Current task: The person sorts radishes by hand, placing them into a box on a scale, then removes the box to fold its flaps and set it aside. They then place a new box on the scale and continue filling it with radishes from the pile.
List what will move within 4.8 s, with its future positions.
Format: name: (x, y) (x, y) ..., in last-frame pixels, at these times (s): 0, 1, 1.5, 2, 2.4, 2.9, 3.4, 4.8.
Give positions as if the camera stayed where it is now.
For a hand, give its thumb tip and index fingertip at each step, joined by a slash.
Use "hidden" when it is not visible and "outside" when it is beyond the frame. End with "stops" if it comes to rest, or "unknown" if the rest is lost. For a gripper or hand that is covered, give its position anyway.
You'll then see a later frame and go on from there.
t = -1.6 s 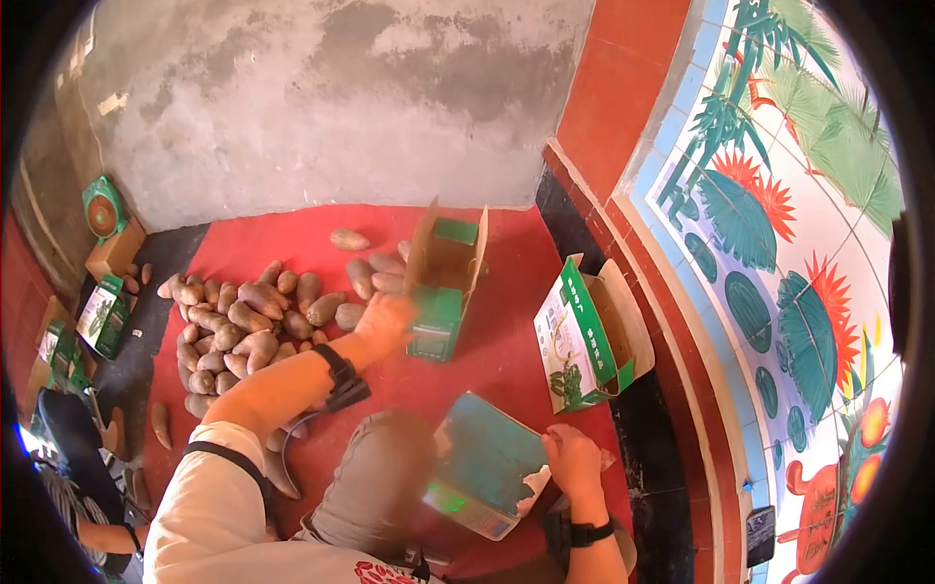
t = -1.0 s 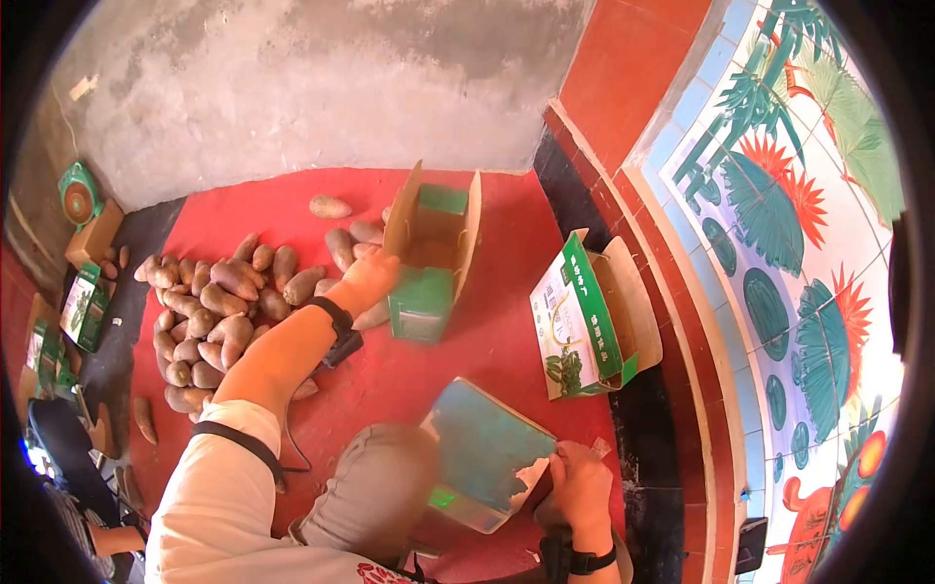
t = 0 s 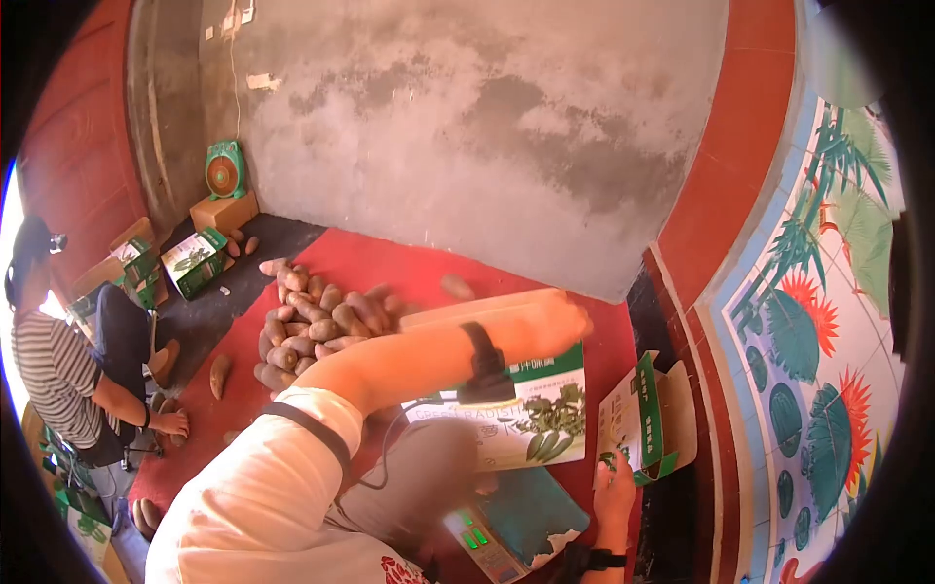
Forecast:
green and white cardboard box: (504, 401) (557, 474) (573, 484) (572, 480) (572, 479) (558, 478) (563, 480) (569, 482)
left hand: (567, 342)/(564, 338) (588, 527)/(595, 523) (510, 474)/(518, 460) (504, 459)/(503, 454) (514, 468)/(511, 464) (516, 484)/(514, 479) (520, 491)/(518, 481) (512, 481)/(523, 456)
right hand: (601, 468)/(617, 452) (625, 497)/(631, 492) (614, 504)/(626, 496) (608, 503)/(620, 495) (606, 501)/(618, 493) (587, 495)/(597, 486) (573, 498)/(582, 488) (529, 512)/(534, 497)

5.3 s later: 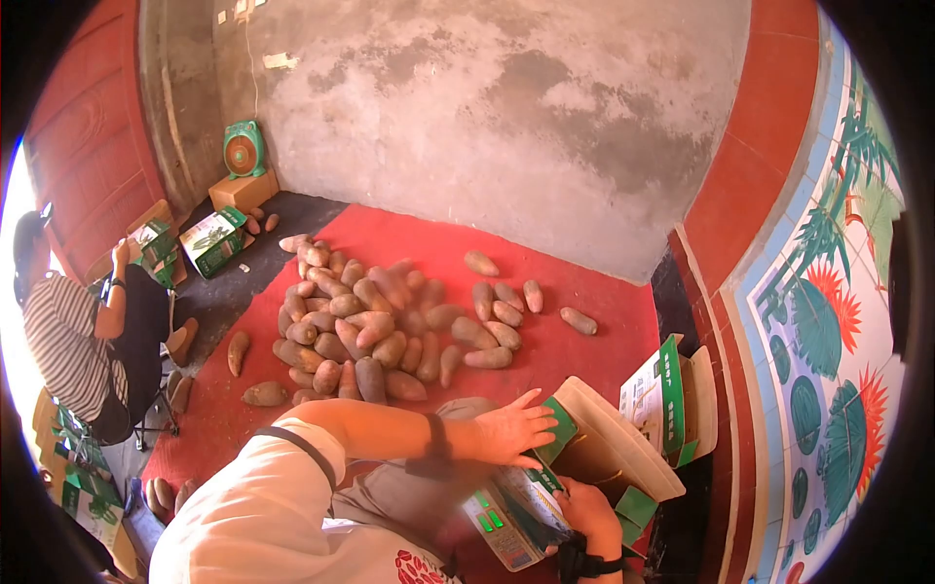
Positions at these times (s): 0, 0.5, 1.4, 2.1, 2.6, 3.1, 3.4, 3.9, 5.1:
green and white cardboard box: (596, 467) (596, 465) (578, 464) (564, 457) (563, 459) (567, 456) (566, 454) (568, 454) (573, 470)
long reddish-brown radish: hidden hidden (302, 409) (302, 409) (302, 409) (302, 409) (307, 410) (310, 411) (406, 362)
left hand: (536, 468)/(551, 436) (535, 468)/(549, 435) (365, 417)/(363, 399) (323, 454)/(319, 438) (303, 450)/(292, 427) (308, 422)/(304, 400) (310, 413)/(312, 398) (313, 434)/(315, 422) (411, 377)/(389, 356)
right hand: (554, 495)/(556, 482) (556, 491)/(563, 477) (546, 494)/(561, 478) (561, 486)/(561, 482) (564, 486)/(566, 487) (568, 488)/(570, 489) (568, 487)/(571, 490) (572, 486)/(573, 488) (537, 498)/(549, 482)

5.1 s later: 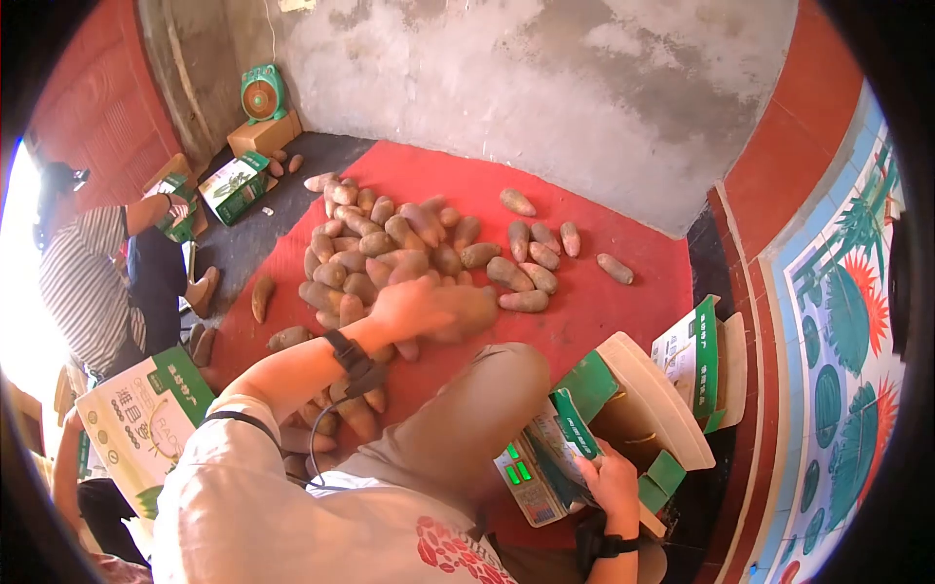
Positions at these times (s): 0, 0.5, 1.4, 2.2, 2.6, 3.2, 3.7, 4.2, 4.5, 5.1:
green and white cardboard box: (617, 431) (622, 437) (634, 440) (628, 428) (619, 426) (617, 419) (612, 415) (605, 411) stops
long reddish-brown radish: (457, 310) (609, 382) hidden hidden hidden hidden hidden hidden hidden hidden
left hand: (453, 323)/(429, 299) (582, 380)/(571, 344) (589, 421)/(588, 400) (592, 426)/(593, 416) (498, 340)/(501, 330) (386, 374)/(384, 364) (370, 365)/(368, 350) (355, 389)/(354, 372) (361, 375)/(363, 356) (377, 319)/(380, 303)
right hand: (578, 459)/(590, 442) (574, 466)/(590, 445) (575, 464)/(591, 467) (583, 457)/(597, 445) (583, 456)/(595, 441) (586, 453)/(597, 437) (592, 451)/(600, 439) (594, 450)/(601, 438) (597, 448)/(607, 433) (593, 445)/(605, 432)

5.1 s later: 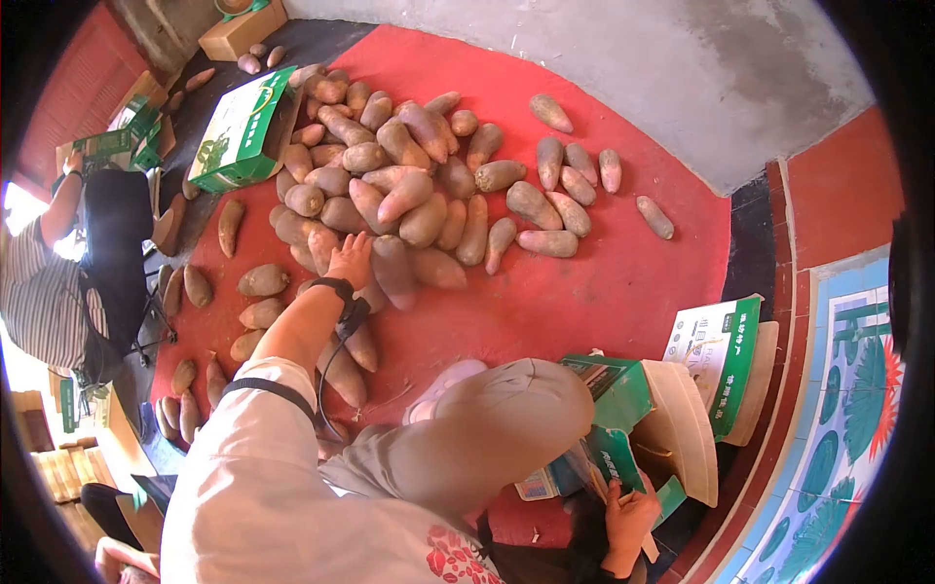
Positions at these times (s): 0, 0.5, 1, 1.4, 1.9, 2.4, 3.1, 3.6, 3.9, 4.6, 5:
green and white cardboard box: (638, 441) (642, 440) (649, 462) (654, 485) (654, 491) (652, 487) (649, 479) (647, 459) (645, 454) (640, 444) (641, 443)
plump pinkish-brown radish: (365, 280) (366, 307) (396, 330) (580, 335) (642, 495) hidden hidden hidden hidden hidden hidden
short brown radish: hidden hidden hidden hidden hidden hidden hidden (395, 327) (426, 382) (434, 406) (434, 406)
left hand: (363, 265)/(368, 241) (359, 312)/(357, 297) (390, 343)/(378, 321) (536, 364)/(525, 298) (620, 499)/(639, 469) (621, 482)/(624, 467) (462, 355)/(469, 331) (370, 359)/(373, 339) (345, 363)/(348, 342) (367, 372)/(369, 354) (352, 345)/(347, 308)
right hand: (614, 486)/(630, 473) (613, 488)/(628, 481) (609, 491)/(628, 474) (597, 514)/(614, 496) (585, 515)/(597, 503) (597, 506)/(607, 501) (604, 498)/(615, 491) (611, 492)/(617, 487) (612, 492)/(617, 487) (613, 491)/(618, 483) (613, 491)/(621, 480)

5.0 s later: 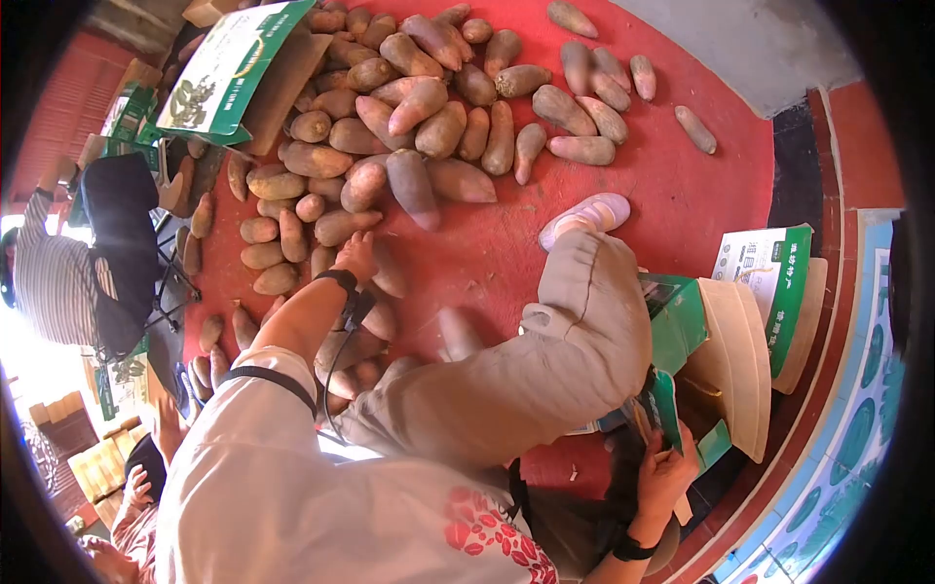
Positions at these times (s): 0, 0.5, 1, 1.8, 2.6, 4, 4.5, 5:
green and white cardboard box: (694, 380) (694, 372) (694, 381) (704, 425) (711, 439) (695, 372) (697, 377) (698, 383)
long brown radish: (386, 267) (386, 275) (398, 278) (628, 207) (677, 409) hidden hidden hidden
short brown radish: (459, 333) (459, 333) (459, 333) hidden hidden (468, 339) (448, 307) (386, 250)
left hand: (375, 272)/(367, 233) (382, 281)/(372, 241) (411, 308)/(404, 267) (604, 253)/(604, 143) (680, 427)/(694, 387) (456, 334)/(461, 322) (424, 308)/(425, 291) (375, 251)/(377, 223)
right hand: (660, 435)/(670, 423) (663, 432)/(673, 418) (663, 433)/(675, 420) (627, 472)/(661, 447) (639, 463)/(663, 451) (652, 445)/(666, 431) stops

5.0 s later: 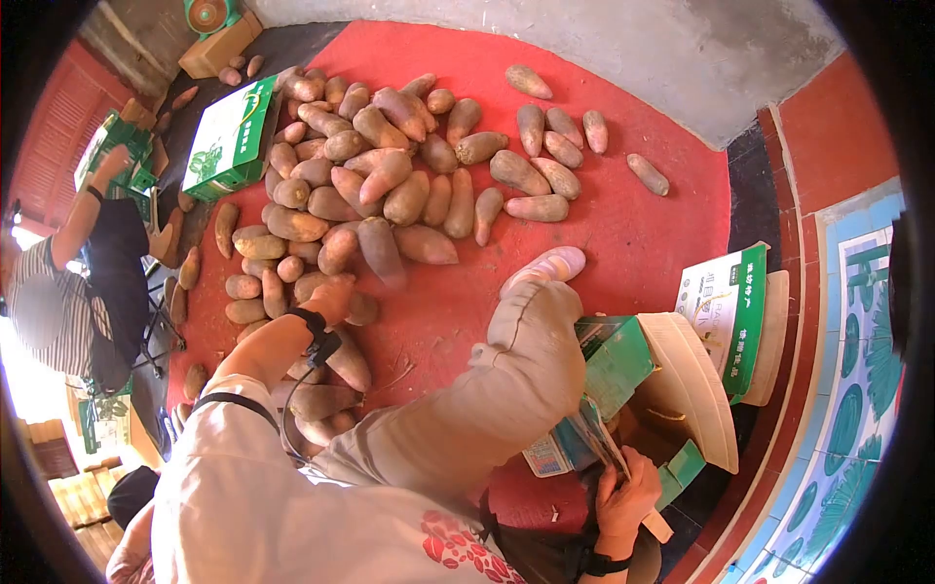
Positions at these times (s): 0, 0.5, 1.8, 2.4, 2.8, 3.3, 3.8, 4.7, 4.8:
green and white cardboard box: (647, 406) (652, 406) (668, 448) (677, 456) (677, 454) (671, 441) (660, 424) (649, 386) (647, 387)
large brown radish: (346, 361) (346, 361) (559, 263) (640, 412) (618, 410) (618, 410) (618, 410) hidden hidden
left hand: (349, 310)/(350, 284) (354, 322)/(351, 295) (525, 311)/(537, 241) (642, 451)/(665, 417) (656, 427)/(676, 408) (553, 328)/(566, 315) (434, 308)/(435, 295) (480, 289)/(507, 272) (485, 291)/(505, 276)
right hand: (611, 465)/(627, 450) (613, 463)/(630, 448) (598, 479)/(616, 473) (598, 477)/(615, 472) (600, 474)/(618, 469) (602, 471)/(619, 462) (601, 469)/(619, 455) stops

